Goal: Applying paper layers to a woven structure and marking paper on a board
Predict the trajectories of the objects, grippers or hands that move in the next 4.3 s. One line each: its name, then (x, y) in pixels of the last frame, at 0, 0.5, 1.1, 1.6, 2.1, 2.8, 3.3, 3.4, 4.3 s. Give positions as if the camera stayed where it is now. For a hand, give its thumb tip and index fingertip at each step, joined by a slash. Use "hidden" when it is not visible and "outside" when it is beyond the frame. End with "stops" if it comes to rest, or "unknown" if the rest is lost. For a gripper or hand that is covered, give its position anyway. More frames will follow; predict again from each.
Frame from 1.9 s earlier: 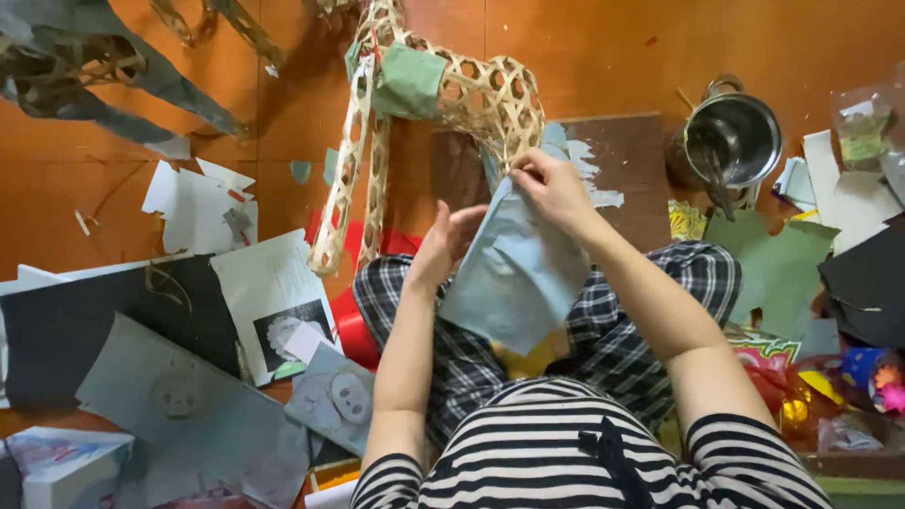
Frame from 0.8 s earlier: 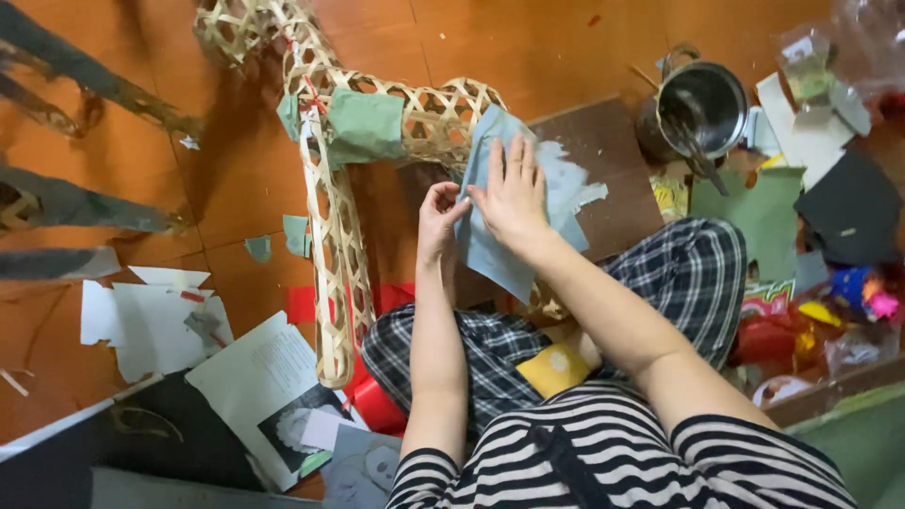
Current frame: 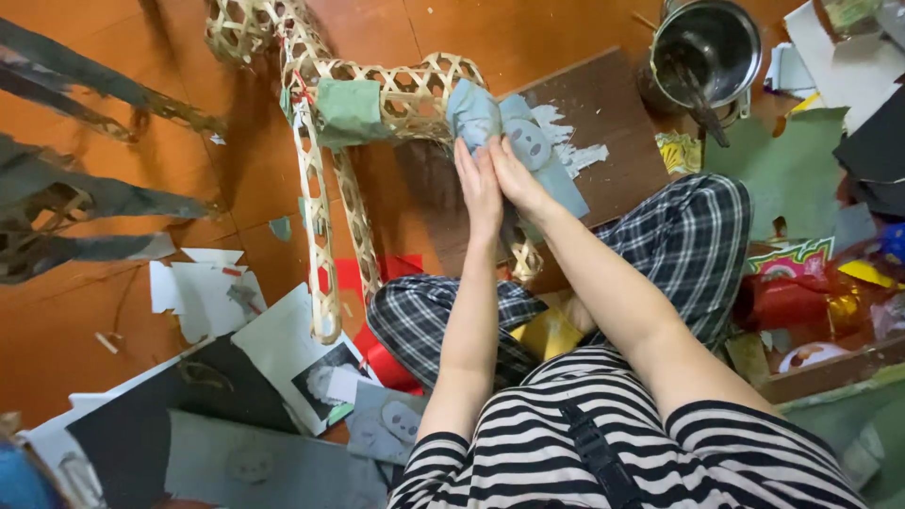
woven bamboo horse frame: (385, 103) (392, 97) (401, 108) (406, 100) (344, 63) (348, 91) stops
light blue paper sheet: (478, 139) (493, 159) (493, 150) (497, 142) (421, 123) (429, 132) stops
pair of dark chopsticks: (703, 106) (703, 106) (703, 106) (703, 106) (697, 89) (697, 129) (523, 146) (502, 202) (564, 197)
left hand: (487, 150)/(462, 137) (502, 151)/(493, 154) (503, 162)/(501, 163) (496, 152)/(482, 152) (408, 148)/(415, 147) (518, 241)/(500, 251) (512, 232)/(502, 232) stops
right hand: (486, 140)/(502, 132) (561, 175)/(543, 183) (509, 181)/(518, 159) (529, 190)/(521, 163) (702, 115)/(728, 93) (715, 170)/(702, 155) (551, 199)/(535, 171) (538, 250)/(523, 219) (585, 255)/(578, 221)

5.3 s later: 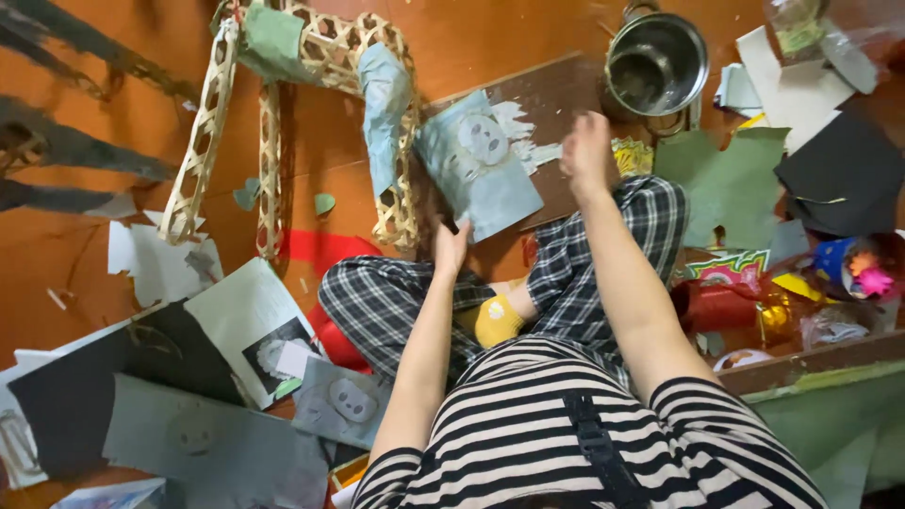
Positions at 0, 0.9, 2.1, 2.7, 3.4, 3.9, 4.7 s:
woven bamboo horse frame: (305, 47) (305, 47) outside (443, 39) stops
light blue paper sheet: (478, 165) (464, 188) (517, 264) (482, 247) (415, 149) (416, 154) (408, 148)
pair of dark chopsticks: (591, 120) (666, 113) stops
left hand: (470, 218)/(446, 217) (446, 250)/(446, 248) (291, 111)/(297, 97) (402, 204)/(430, 204) (360, 90)/(357, 88) (373, 93)/(365, 60) (380, 113)/(351, 98)
right hand: (580, 118)/(577, 112) (513, 172)/(509, 167) (543, 246)/(527, 240) (414, 160)/(426, 155) (362, 70)/(371, 65) (368, 146)/(366, 96) (388, 140)/(398, 120)

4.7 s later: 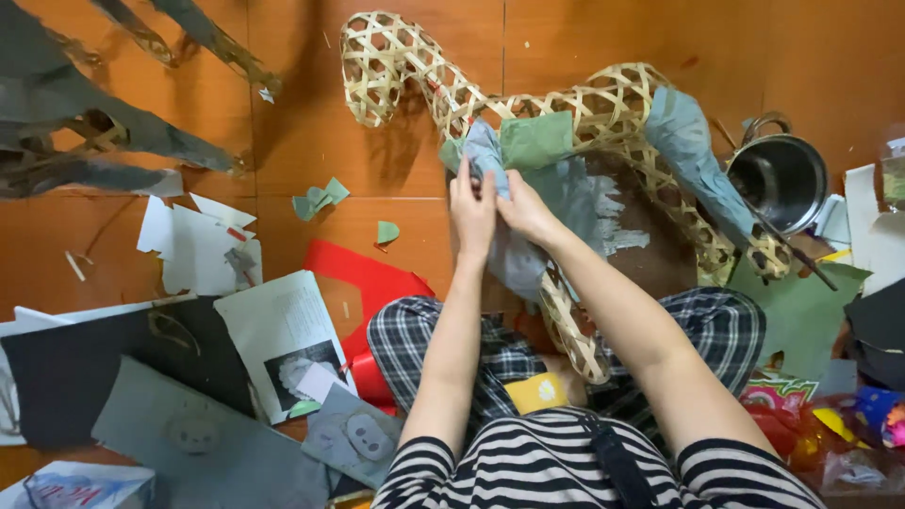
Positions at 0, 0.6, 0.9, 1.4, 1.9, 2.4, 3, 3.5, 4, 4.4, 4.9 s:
woven bamboo horse frame: (571, 124) (562, 133) (564, 132) (565, 132) (563, 132) (562, 123) (549, 105) (556, 130) (551, 97) (381, 22) (359, 90)
light blue paper sheet: (506, 212) (508, 206) (506, 214) (505, 214) (507, 205) (491, 181) (486, 160) (486, 183) (450, 165) stops
pair of dark chopsticks: (792, 250) (792, 250) (792, 250) (792, 250) (792, 250) (792, 250) (792, 250) (792, 250) (792, 250) (792, 250) (739, 197)
left hand: (490, 173)/(465, 151) (500, 176)/(458, 151) (500, 176)/(455, 152) (499, 178)/(455, 153) (497, 173)/(453, 150) (488, 161)/(455, 168) (471, 186)/(452, 180) (471, 159)/(498, 179) (502, 239)/(500, 229) (458, 191)/(450, 150) (425, 205)/(454, 204)
right hand: (485, 198)/(497, 180) (536, 251)/(546, 263) (537, 224)/(543, 200) (555, 197)/(529, 199) (558, 193)/(527, 193) (510, 191)/(496, 168) (505, 217)/(517, 183) (520, 244)/(514, 230) (530, 219)/(515, 185) (638, 211)/(646, 191) (733, 203)/(738, 211)

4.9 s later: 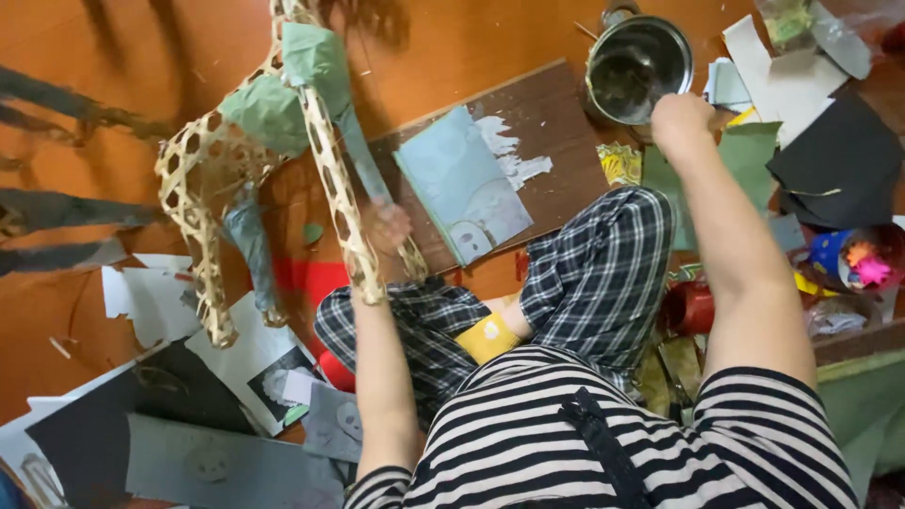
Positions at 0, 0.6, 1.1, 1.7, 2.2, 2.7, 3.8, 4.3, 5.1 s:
light blue paper sheet: (462, 184) (462, 184) (462, 184) (462, 184) (462, 184) (462, 184) (462, 184) (453, 175) (400, 215)
pair of dark chopsticks: (659, 106) (633, 101) (543, 235) (463, 257) (461, 194) (496, 175) (686, 103) stops
left hand: (353, 215)/(380, 205) (450, 246)/(433, 240) (444, 250)/(432, 225) (450, 238)/(454, 235) (447, 240)/(448, 235) (447, 241)/(450, 235) (452, 237)/(440, 238) (454, 256)/(457, 244) (385, 211)/(402, 203)
right hand: (661, 112)/(670, 117) (628, 117)/(631, 119) (564, 231)/(555, 208) (500, 307)/(494, 274) (491, 243)/(484, 213) (507, 228)/(502, 211) (668, 148)/(633, 117) (464, 246)/(466, 240) (481, 217)/(469, 214)

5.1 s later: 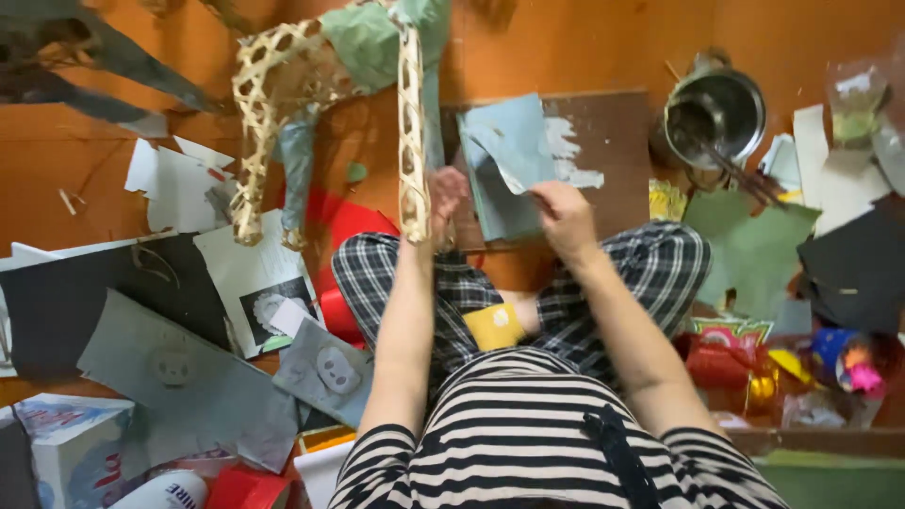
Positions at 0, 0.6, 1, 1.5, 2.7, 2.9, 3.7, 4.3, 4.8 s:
woven bamboo horse frame: (332, 57) (369, 92) (372, 76) (372, 76) (368, 82) (365, 80) (372, 74) (365, 78) (359, 75)
light blue paper sheet: (506, 148) (504, 239) (463, 153) (448, 116) (450, 138) (449, 139) (460, 120) (453, 112) (455, 120)
left hand: (439, 170)/(457, 169) (438, 151)/(438, 135) (422, 136)/(417, 126) (404, 107)/(408, 115) (460, 44)/(443, 31) (466, 50)/(440, 32) (455, 61)/(437, 22) stops
right hand: (534, 201)/(524, 194) (480, 134)/(478, 135) (456, 40)/(461, 44) (431, 2)/(447, 7) (453, 33)/(462, 26) (426, 104)/(462, 48) (482, 150)/(484, 132) (511, 137)/(481, 137) (484, 140)/(473, 131)

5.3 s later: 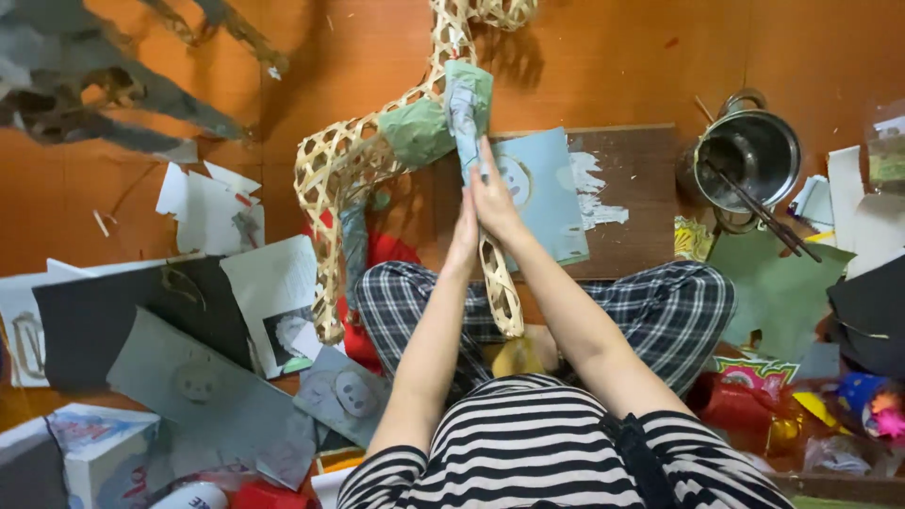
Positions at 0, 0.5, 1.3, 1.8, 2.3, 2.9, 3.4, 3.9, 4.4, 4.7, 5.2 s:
woven bamboo horse frame: (385, 141) (373, 145) (344, 198) (411, 120) (445, 115) (463, 67) (453, 86) stops
light blue paper sheet: (467, 148) (452, 147) (435, 199) (435, 199) hidden hidden hidden hidden hidden hidden hidden
pair of dark chopsticks: (764, 215) (764, 215) (764, 215) (764, 215) (764, 215) (717, 200) (703, 200) (675, 225) (551, 202) (507, 234) (561, 247)
left hand: (465, 177)/(461, 177) (455, 168)/(428, 150) (291, 310)/(279, 309) (382, 221)/(374, 209) (438, 192)/(439, 193) (408, 194)/(416, 187) (381, 200)/(399, 199) (499, 250)/(483, 255) (495, 244)/(496, 248) (494, 239)/(494, 242) (484, 240)/(487, 242)
right hand: (471, 161)/(478, 135) (464, 223)/(482, 200) (479, 313)/(484, 272) (632, 162)/(603, 155) (622, 254)/(609, 243) (716, 223)/(736, 211) (704, 217)/(701, 214) (668, 245)/(665, 229) (569, 256)/(559, 221) (523, 277)/(521, 246) (575, 299)/(571, 270)

